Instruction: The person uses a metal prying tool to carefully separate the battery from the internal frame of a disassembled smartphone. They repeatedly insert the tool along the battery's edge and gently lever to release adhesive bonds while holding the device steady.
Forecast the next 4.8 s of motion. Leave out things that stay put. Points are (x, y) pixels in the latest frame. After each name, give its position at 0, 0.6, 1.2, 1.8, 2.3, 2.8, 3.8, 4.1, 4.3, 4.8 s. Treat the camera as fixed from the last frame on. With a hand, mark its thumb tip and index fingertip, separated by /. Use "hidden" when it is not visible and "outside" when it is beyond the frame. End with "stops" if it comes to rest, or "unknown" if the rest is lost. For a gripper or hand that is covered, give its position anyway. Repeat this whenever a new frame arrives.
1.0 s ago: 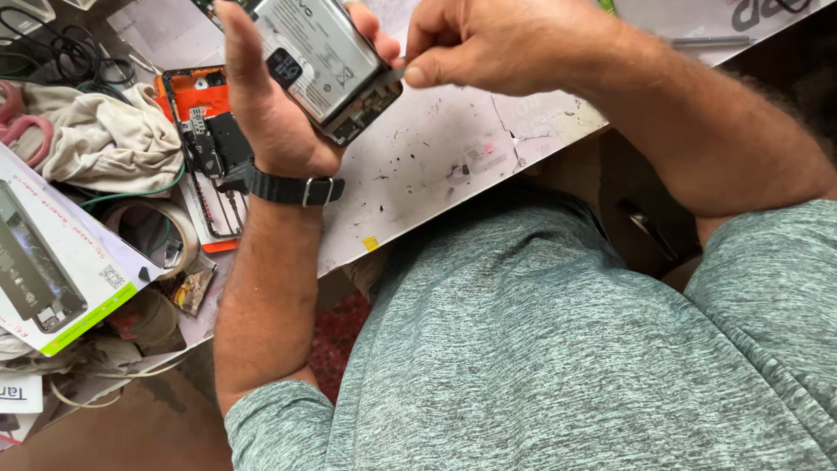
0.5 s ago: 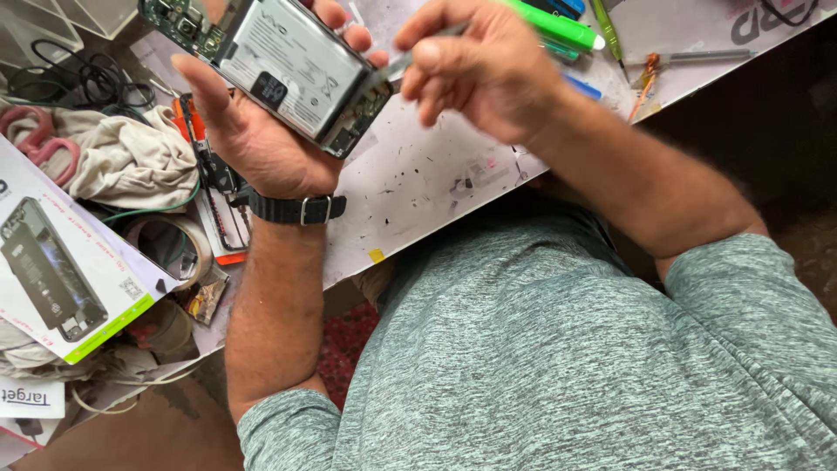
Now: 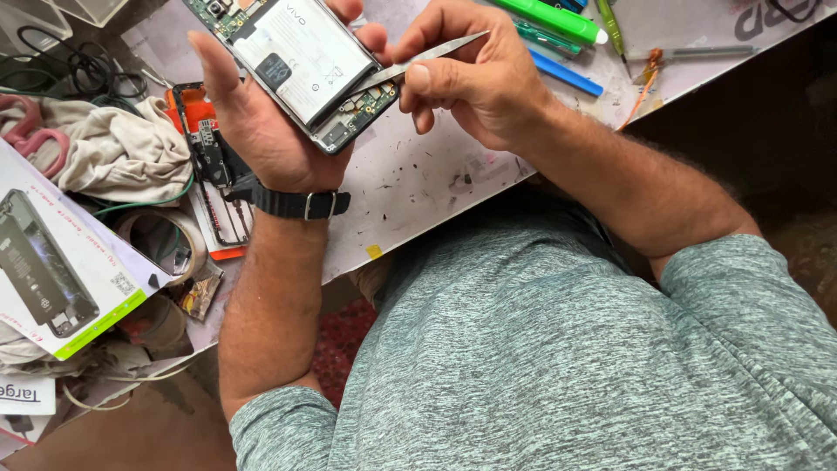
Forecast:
opened smartphone with silver battery: (288, 46) (283, 69) (281, 68) (274, 76) (276, 82) (275, 79) (271, 65) (281, 75) (281, 73) (262, 71)
metal prying tweezers: (416, 60) (426, 67) (441, 66) (441, 67) (441, 73) (441, 78) (445, 58) (445, 66) (447, 74) (394, 75)
left hand: (186, 54)/(310, 15) (142, 52)/(261, 17) (122, 60)/(261, 40) (149, 60)/(278, 37) (185, 66)/(297, 52) (181, 64)/(298, 53) (159, 61)/(270, 16) (180, 77)/(271, 22) (172, 76)/(279, 31) (153, 54)/(252, 22)
right hand: (416, 70)/(404, 60) (416, 81)/(410, 76) (413, 76)/(420, 99) (405, 83)/(416, 100) (405, 90)/(414, 103) (403, 93)/(415, 107) (407, 72)/(416, 96) (408, 82)/(423, 103) (409, 83)/(427, 107) (394, 100)/(409, 52)

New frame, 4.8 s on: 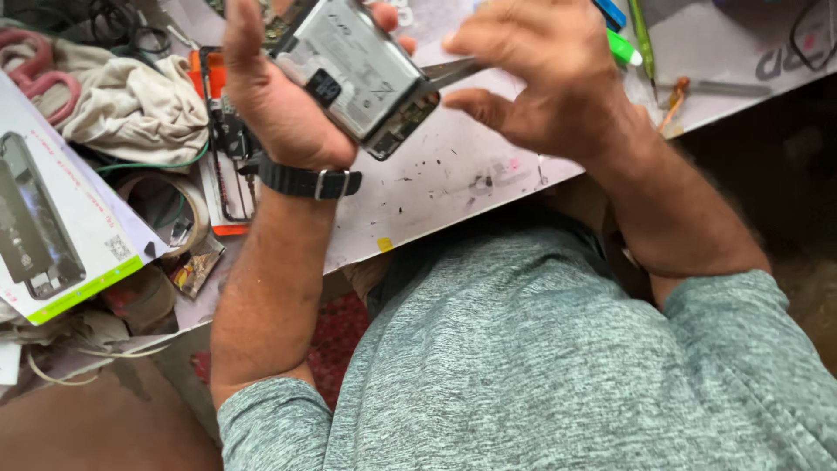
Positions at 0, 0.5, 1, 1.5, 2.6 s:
opened smartphone with silver battery: (327, 47) (316, 55) (319, 47) (313, 48) (312, 36)
metal prying tweezers: (458, 71) (441, 92) (434, 124) (424, 133) (426, 140)
left hand: (226, 12)/outside (229, 29)/(322, 13) (211, 19)/outside (198, 11)/outside (195, 1)/outside
right hand: (454, 95)/(476, 50) (432, 102)/(452, 87) (435, 135)/(424, 104) (437, 147)/(433, 136) (432, 164)/(416, 119)

